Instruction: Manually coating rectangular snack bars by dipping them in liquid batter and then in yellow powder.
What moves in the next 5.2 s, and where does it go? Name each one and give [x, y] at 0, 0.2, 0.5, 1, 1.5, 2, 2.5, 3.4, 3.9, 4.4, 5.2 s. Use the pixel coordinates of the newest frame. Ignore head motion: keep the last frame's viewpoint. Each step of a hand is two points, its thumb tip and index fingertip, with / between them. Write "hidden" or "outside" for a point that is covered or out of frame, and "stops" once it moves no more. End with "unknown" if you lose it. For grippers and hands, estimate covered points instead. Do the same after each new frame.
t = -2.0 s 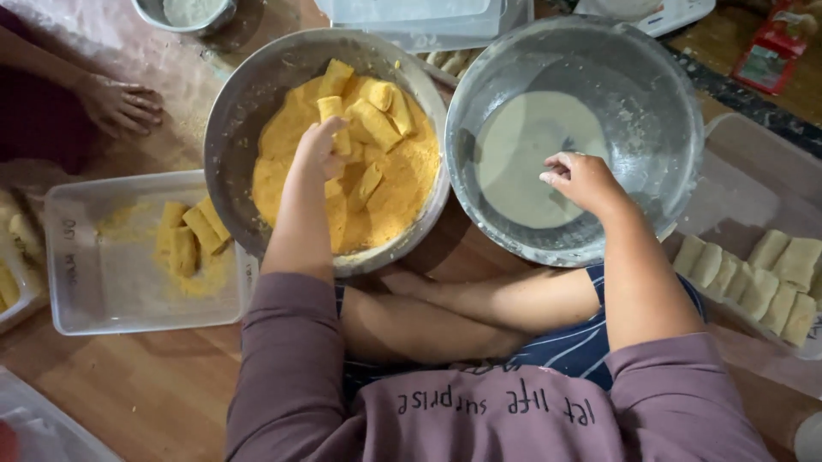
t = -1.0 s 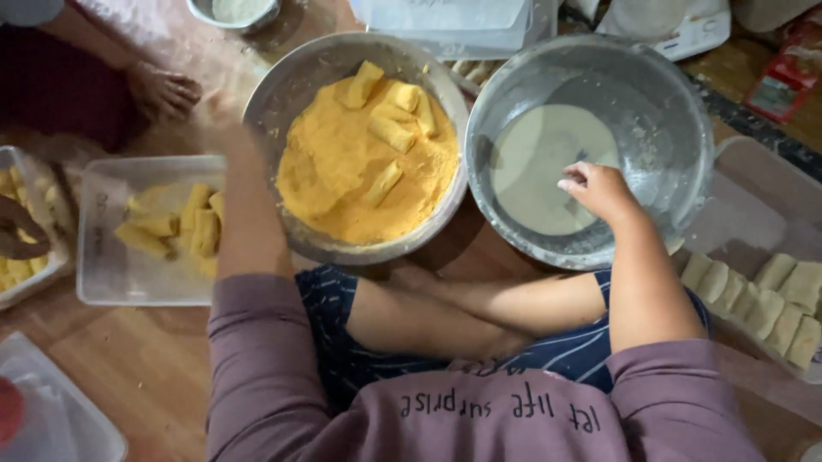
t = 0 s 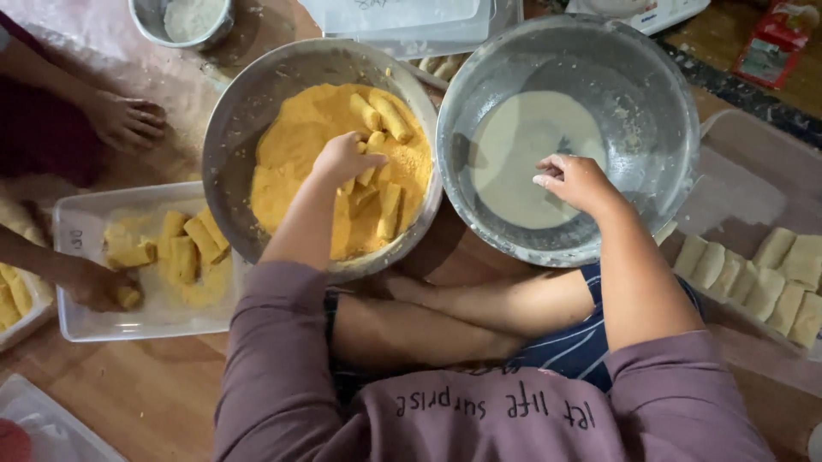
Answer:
yellow coated roll: [372, 154] [347, 153] [199, 180] hidden hidden hidden hidden hidden hidden hidden hidden
yellow coated roll: [351, 177] [328, 179] hidden hidden hidden hidden hidden hidden hidden hidden hidden
yellow coated roll: [389, 210] [389, 210] [389, 210] [389, 210] [364, 188] [133, 202] hidden hidden hidden hidden hidden
pair of yellow coated rolls: [379, 114] [379, 114] [379, 114] [379, 114] [379, 114] [379, 114] [379, 114] [335, 161] hidden hidden hidden
left hand: [385, 161]/[367, 147] [349, 155]/[342, 153] [204, 173]/[200, 188] [268, 168]/[254, 173] [368, 196]/[355, 178] [136, 201]/[148, 190] [278, 120]/[263, 114] [356, 152]/[352, 146] unknown
right hand: [541, 183]/[541, 169] [539, 182]/[540, 168] [539, 180]/[541, 167] [541, 181]/[543, 168] [536, 178]/[538, 164] [539, 179]/[544, 167] [538, 184]/[543, 171] [755, 160]/[760, 157] [771, 245]/[812, 236] [739, 255]/[764, 244] [553, 185]/[544, 157]

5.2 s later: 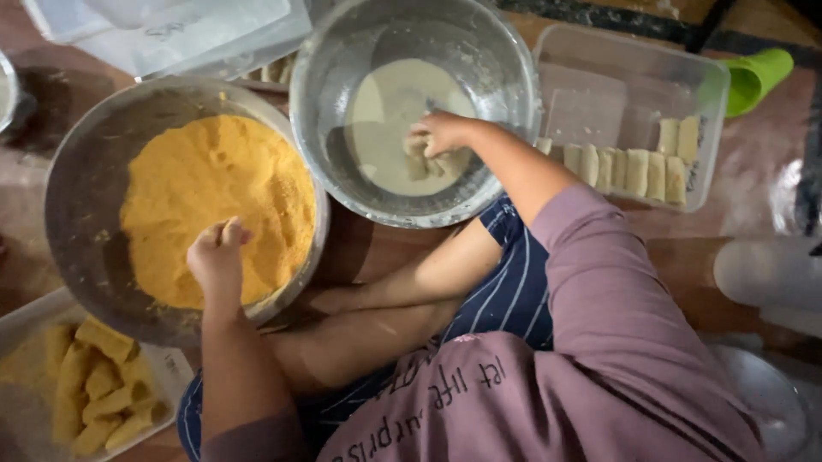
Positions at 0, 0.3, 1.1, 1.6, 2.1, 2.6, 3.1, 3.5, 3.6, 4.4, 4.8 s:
snack roll: [417, 164] [399, 157] [399, 157] [399, 157] [392, 162] [375, 180] [375, 153] [309, 148] [282, 181] [272, 237] [211, 194]
snack roll: [433, 162] [416, 151] [416, 151] [416, 151] hidden hidden hidden hidden hidden [402, 176] [393, 137]
snack roll: hidden hidden hidden [495, 42] [360, 110] stops
snack roll: hidden hidden hidden [506, 60] [380, 104] stops
left hand: [237, 225]/[239, 227] [245, 233]/[226, 228] [249, 231]/[238, 234] [256, 239]/[247, 233] [272, 240]/[260, 234] [271, 239]/[260, 235] [280, 231]/[258, 205] [284, 239]/[265, 241] [283, 235]/[271, 241] [248, 220]/[248, 215] [245, 214]/[221, 215]
right hand: [429, 159]/[411, 136] [545, 60]/[543, 38] [667, 135]/[685, 117] [523, 20]/[525, 5] [385, 172]/[384, 148] [367, 198]/[372, 185] [354, 158]/[350, 158] [318, 184]/[284, 138] [291, 217]/[266, 191] [403, 193]/[392, 166] [364, 146]/[370, 143]

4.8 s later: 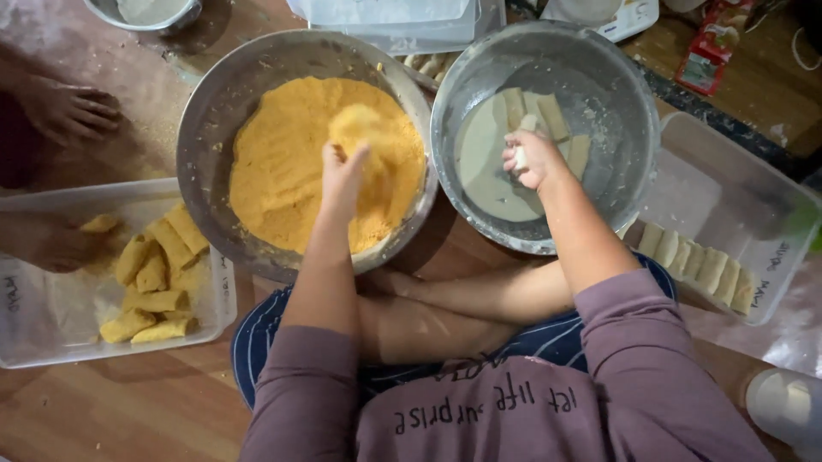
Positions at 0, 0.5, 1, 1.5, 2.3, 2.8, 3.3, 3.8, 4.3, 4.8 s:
snack roll: [356, 126] [330, 114] stops
snack roll: [524, 141] [391, 183] [377, 193] [381, 142] [363, 101] stops
snack roll: [551, 157] [551, 157] [551, 157] [551, 157] [551, 157] [551, 157] [551, 157] [546, 168] [545, 152] [455, 135]
snack roll: [515, 108] [515, 108] [515, 107] [535, 105] [371, 175] [393, 168] [297, 129] stops
snack roll: [534, 110] [534, 110] hidden hidden hidden [557, 102] [445, 135] [373, 167] [388, 167] [343, 139]
left hand: [370, 157]/[345, 150] [408, 162]/[394, 169] [362, 165]/[361, 174] [385, 157]/[372, 147] [389, 183]/[365, 173] [390, 194]/[380, 168] [362, 187]/[362, 179] [391, 174]/[361, 160] [396, 195]/[379, 176] [388, 198]/[366, 196]
right hand: [505, 138]/[512, 137] [428, 129]/[423, 129] [518, 109]/[525, 105] [540, 99]/[538, 94] [527, 89]/[525, 79] [557, 108]/[566, 93] [455, 148]/[447, 106] [542, 150]/[552, 142] [544, 155]/[552, 150] [448, 161]/[446, 127]

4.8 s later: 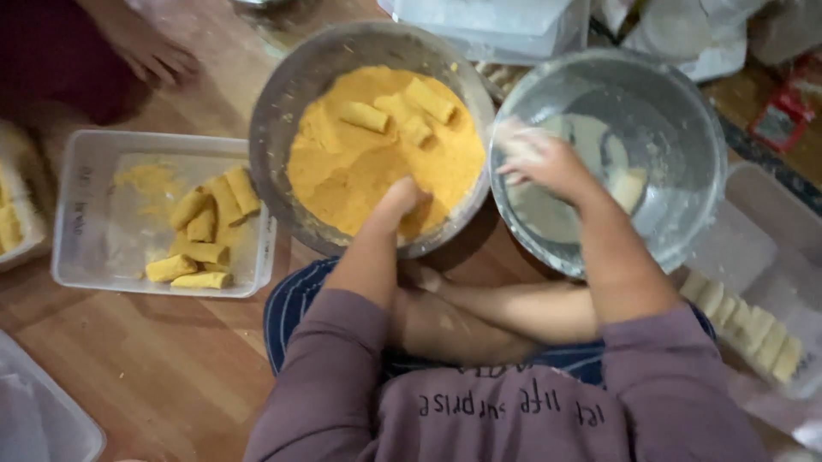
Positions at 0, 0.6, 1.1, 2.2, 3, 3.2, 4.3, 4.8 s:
snack roll: [520, 145] [446, 194] [447, 171] [436, 120] stops
snack roll: [628, 190] [628, 190] [631, 179] [428, 174] [464, 167] [453, 184] [415, 132] [211, 124]
left hand: [436, 197]/[415, 191] [433, 172]/[407, 167] [454, 193]/[433, 178] [431, 180]/[414, 173] [451, 180]/[427, 180] [422, 173]/[407, 191] [413, 122]/[402, 116] [217, 127]/[218, 126]
right hand: [511, 168]/[515, 135] [664, 173]/[673, 169] [626, 180]/[637, 176] [613, 179]/[615, 174] [614, 202]/[613, 198] [611, 204]/[612, 198] [597, 204]/[595, 196] [596, 199]/[594, 192]

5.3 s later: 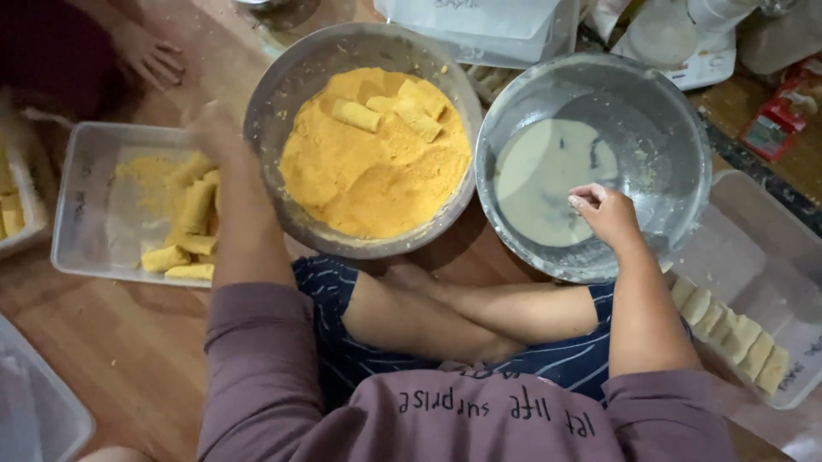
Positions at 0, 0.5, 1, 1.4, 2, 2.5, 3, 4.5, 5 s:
snack roll: [356, 115] [363, 116] [350, 112] [374, 151] [219, 145] hidden hidden hidden hidden
snack roll: [398, 129] [398, 129] [398, 129] [393, 144] [228, 125] hidden hidden hidden hidden
left hand: [223, 124]/[214, 109] [371, 151]/[370, 105] [355, 107]/[352, 112] [400, 138]/[382, 134] [188, 132]/[200, 120] [208, 135]/[192, 123] [402, 140]/[415, 100] unknown
right hand: [575, 204]/[575, 198] [580, 207]/[579, 199] [580, 208]/[578, 199] [580, 207]/[577, 198] [572, 199]/[571, 193] [575, 209]/[575, 202] [575, 210]/[575, 201] [811, 306]/[821, 314] [794, 310]/[812, 335]

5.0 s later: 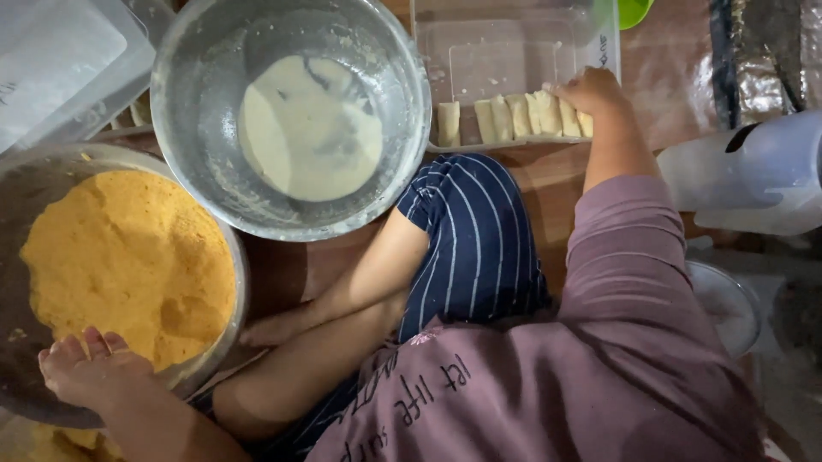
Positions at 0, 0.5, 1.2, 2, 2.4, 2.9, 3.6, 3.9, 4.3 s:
bunch of three pale rolls: [574, 100] [558, 102] [528, 83] [334, 146] stops
bunch of pale rolls: [503, 118] [503, 118] [503, 118] [503, 118] [492, 132] [490, 135] [486, 86] [348, 75] [263, 112]
left hand: [55, 351]/[46, 346] [85, 331]/[61, 329] [84, 338]/[60, 336] [105, 288]/[83, 284] [114, 296]/[91, 291] [120, 296]/[104, 289] [121, 295]/[104, 285] [134, 297]/[116, 288] [147, 299]/[131, 288]
right hand: [549, 89]/[577, 92] [537, 104]/[563, 92] [507, 98]/[519, 72] [436, 39]/[443, 28] [458, 121]/[484, 99] [461, 133]/[478, 117] [474, 89]/[484, 56] [330, 90]/[320, 61] [252, 143]/[232, 109]

